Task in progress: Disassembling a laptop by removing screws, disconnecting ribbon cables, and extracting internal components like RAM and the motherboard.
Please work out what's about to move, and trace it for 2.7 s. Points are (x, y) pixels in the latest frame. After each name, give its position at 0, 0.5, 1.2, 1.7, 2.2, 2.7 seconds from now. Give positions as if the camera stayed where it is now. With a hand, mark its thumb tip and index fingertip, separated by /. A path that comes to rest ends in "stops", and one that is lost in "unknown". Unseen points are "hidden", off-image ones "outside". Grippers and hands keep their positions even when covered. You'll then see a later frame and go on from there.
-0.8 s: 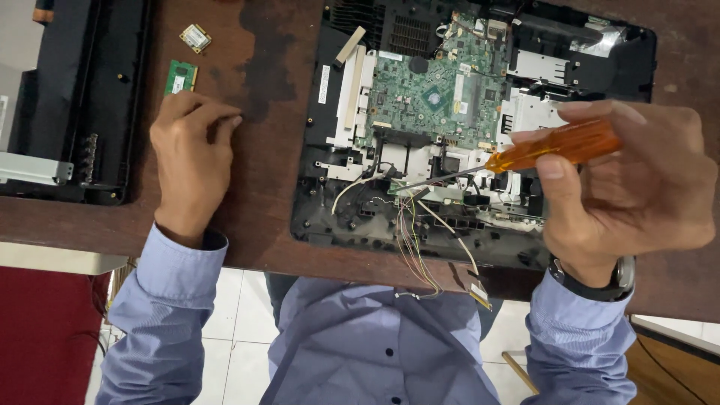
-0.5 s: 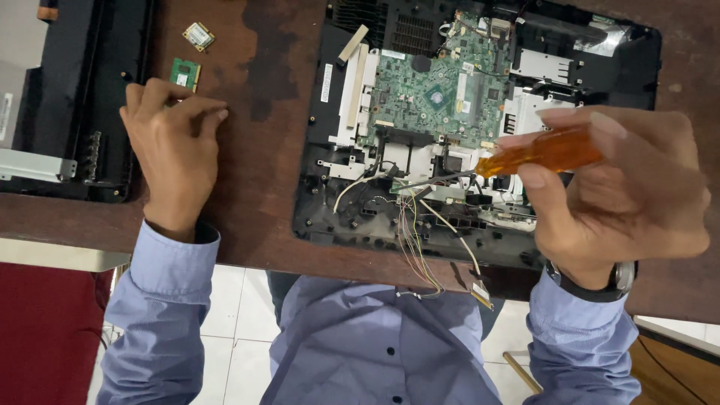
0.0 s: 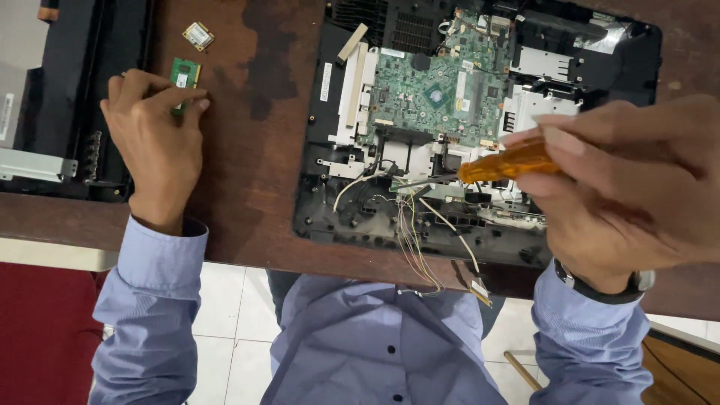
orange-handled screwdriver: (491, 168) (492, 172) (479, 167) (476, 185) (454, 201) (468, 185)
left hand: (203, 102)/(203, 88) (327, 155)/(323, 135) (391, 172)/(402, 168) (386, 174)/(397, 176) stops
right hand: (517, 188)/(544, 137) (528, 177)/(551, 143) (488, 176)/(541, 137) (497, 199)/(544, 131) (492, 228)/(502, 175) (510, 214)/(528, 159)

